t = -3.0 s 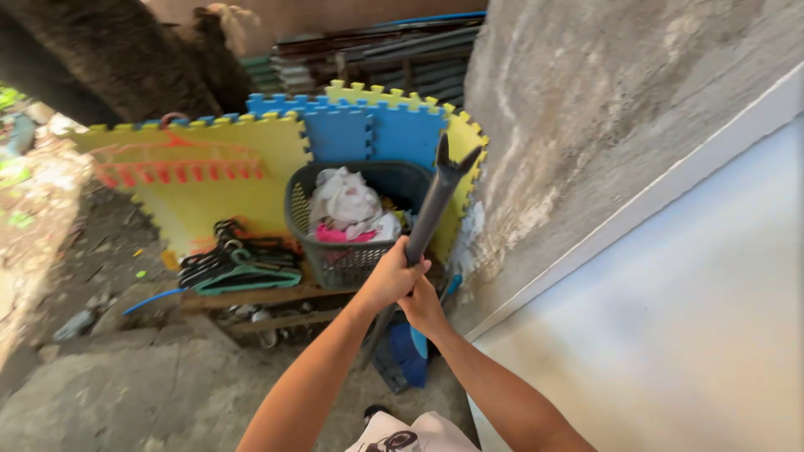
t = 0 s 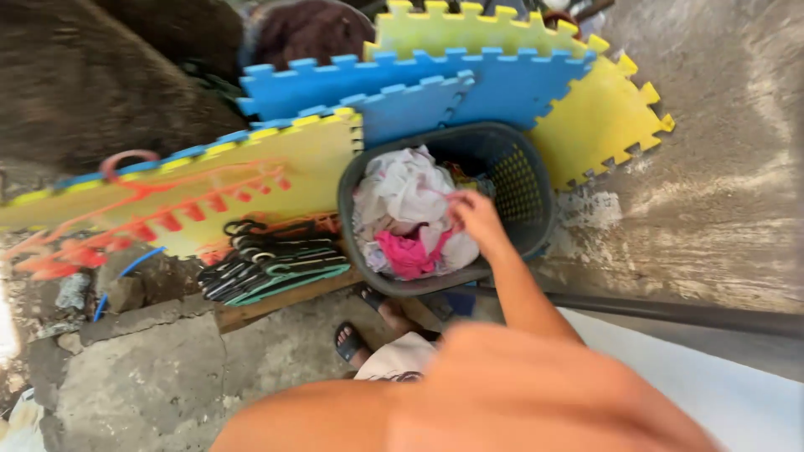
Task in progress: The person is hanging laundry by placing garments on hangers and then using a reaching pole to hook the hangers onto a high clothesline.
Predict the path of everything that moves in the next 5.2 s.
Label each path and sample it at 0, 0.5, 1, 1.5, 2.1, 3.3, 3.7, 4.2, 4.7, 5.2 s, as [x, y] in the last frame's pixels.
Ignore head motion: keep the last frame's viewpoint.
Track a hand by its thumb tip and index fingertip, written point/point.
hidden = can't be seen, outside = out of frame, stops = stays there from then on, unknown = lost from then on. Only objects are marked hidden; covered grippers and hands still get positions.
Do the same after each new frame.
white shirt: [457, 249] [457, 249] [457, 249] [482, 220] [584, 151] outside outside outside [236, 445] [209, 416]
green plastic hanger: [289, 279] [289, 279] [289, 279] [289, 279] [289, 279] [289, 279] [289, 279] [289, 279] [289, 279] [301, 269]
bright pink garment: [410, 252] [410, 252] [410, 252] [456, 213] [407, 184] stops
white garment with pink trim: [404, 188] [430, 166] [493, 132] [457, 147] stops
right hand: [450, 206]/[443, 201] [455, 184]/[457, 154] [526, 142]/[527, 131] [501, 210]/[484, 196] [677, 100]/[664, 94] outside/[482, 421] outside [290, 422]/[237, 407] [249, 449]/[239, 450] [303, 271]/[299, 257]

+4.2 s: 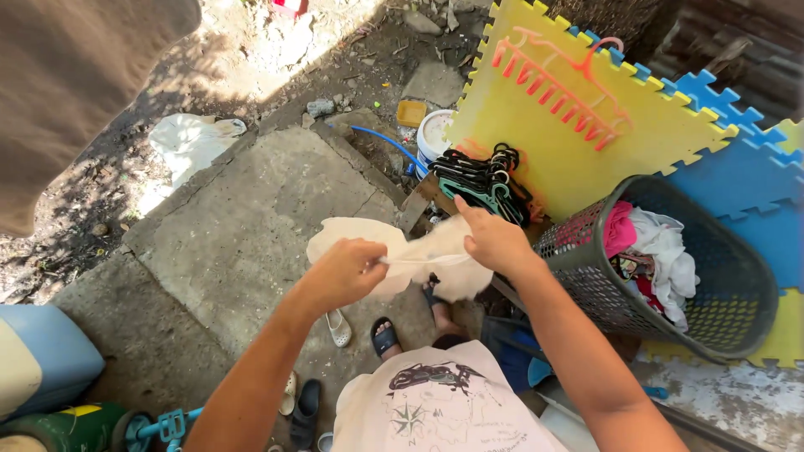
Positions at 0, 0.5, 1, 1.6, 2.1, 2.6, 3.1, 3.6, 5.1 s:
white shirt: [404, 257] [420, 188] [425, 147] [431, 132] [436, 143] [438, 152] [414, 213] [458, 268] outside
green plastic hanger: [480, 201] [480, 201] [473, 209] [468, 223] [457, 215] [409, 166] [406, 140] [455, 150] [505, 226]
left hand: [382, 263]/[379, 263] [346, 218]/[351, 201] [380, 207]/[381, 181] [383, 196]/[384, 168] [387, 201]/[383, 176] [383, 180]/[380, 146] [309, 169]/[303, 130] [357, 139]/[358, 111] [531, 269]/[512, 265]
right hand: [471, 237]/[460, 199] [430, 224]/[428, 218] [494, 205]/[501, 197] [488, 226]/[489, 221] [490, 214]/[491, 210] [439, 166]/[434, 161] [483, 149]/[488, 143] [537, 196]/[541, 187] [531, 314]/[528, 298]

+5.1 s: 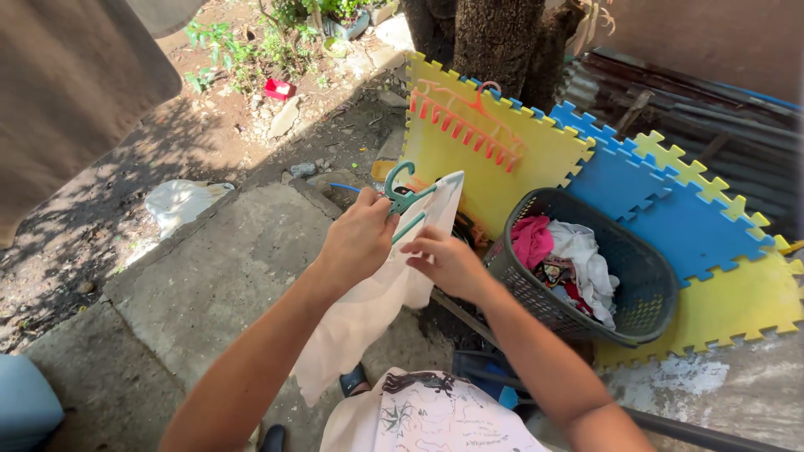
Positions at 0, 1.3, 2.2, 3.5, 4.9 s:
black forked reaching pole: [678, 431] [678, 431] [678, 431] [678, 431] [575, 372]
white shirt: [371, 295] [348, 262] [279, 203] [367, 201] [406, 252]
green plastic hanger: [402, 210] [349, 191] [287, 141] [374, 144] [416, 170]
left hand: [396, 216]/[386, 218] [344, 211]/[334, 220] [276, 155]/[269, 152] [380, 137]/[374, 144] [424, 163]/[405, 169]
right hand: [410, 263]/[406, 250] [378, 151]/[372, 150] [342, 125]/[333, 102] [443, 132]/[439, 125] [544, 365]/[559, 368]

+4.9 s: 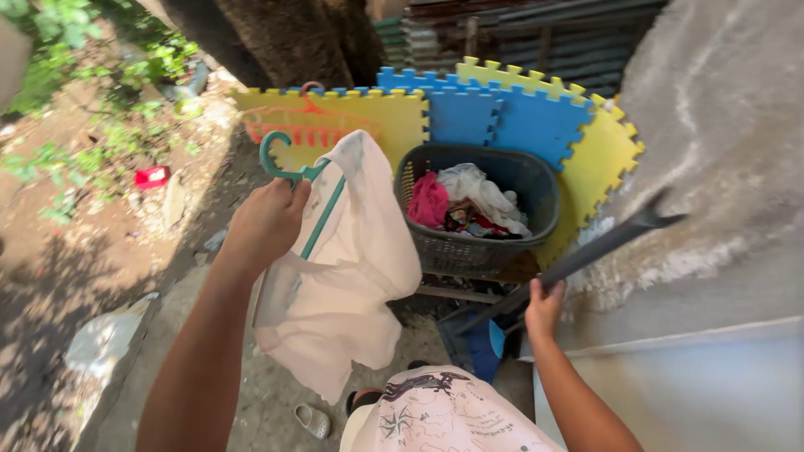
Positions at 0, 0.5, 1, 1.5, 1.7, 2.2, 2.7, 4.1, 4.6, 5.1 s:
black forked reaching pole: [553, 274] [295, 361] outside hidden hidden hidden hidden hidden [66, 357] [366, 207]
white shirt: [345, 270] [156, 415] outside hidden hidden hidden hidden hidden hidden hidden
green plastic hanger: [305, 195] [116, 282] outside hidden hidden hidden hidden hidden hidden hidden
left hand: [306, 184]/[297, 199] [93, 276]/[106, 308] outside outside unknown
right hand: [536, 282]/[550, 276] [340, 330]/[334, 306] outside outside outside unknown

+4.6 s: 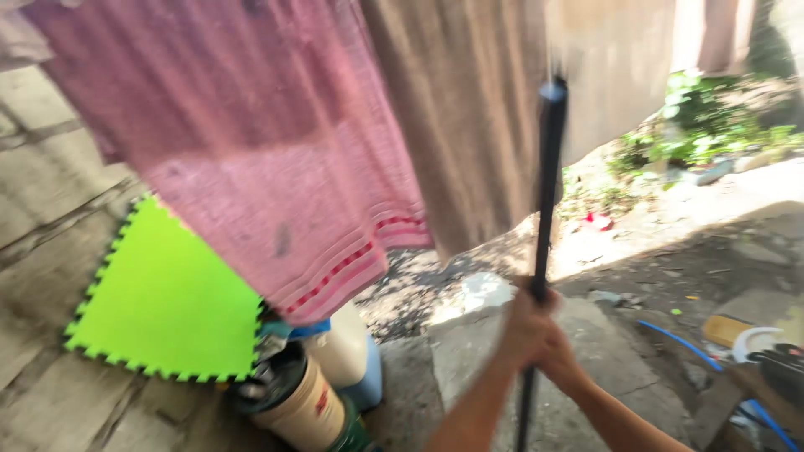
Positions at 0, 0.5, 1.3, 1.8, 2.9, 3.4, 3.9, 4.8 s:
black forked reaching pole: [540, 270] outside outside outside hidden hidden hidden hidden
left hand: [556, 293]/[545, 289] outside outside outside outside outside outside outside
right hand: [531, 343]/[528, 323] outside outside outside outside outside outside outside

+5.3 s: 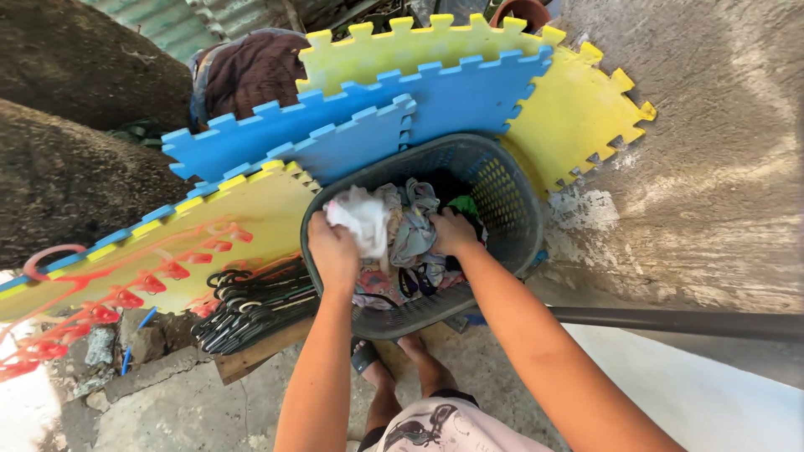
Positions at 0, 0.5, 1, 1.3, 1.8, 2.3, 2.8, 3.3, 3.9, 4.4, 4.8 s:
red garment: hidden [426, 232] [470, 253] [480, 304] [383, 341] outside outside outside outside outside outside
white garment with pink trim: [359, 220] [368, 255] stops
light grey garment: [415, 223] [404, 197] hidden hidden hidden hidden [448, 222] stops
left hand: [337, 228]/[332, 214] [424, 252]/[406, 228] [471, 231]/[460, 232] [415, 199]/[401, 226] outside/[65, 431] outside outside outside outside outside outside
right hand: [437, 244]/[427, 220] [430, 215]/[426, 199] [466, 258]/[464, 221] [487, 254]/[487, 225] [483, 191]/[455, 171] outside outside outside outside outside/[228, 442] [317, 324]/[315, 312]

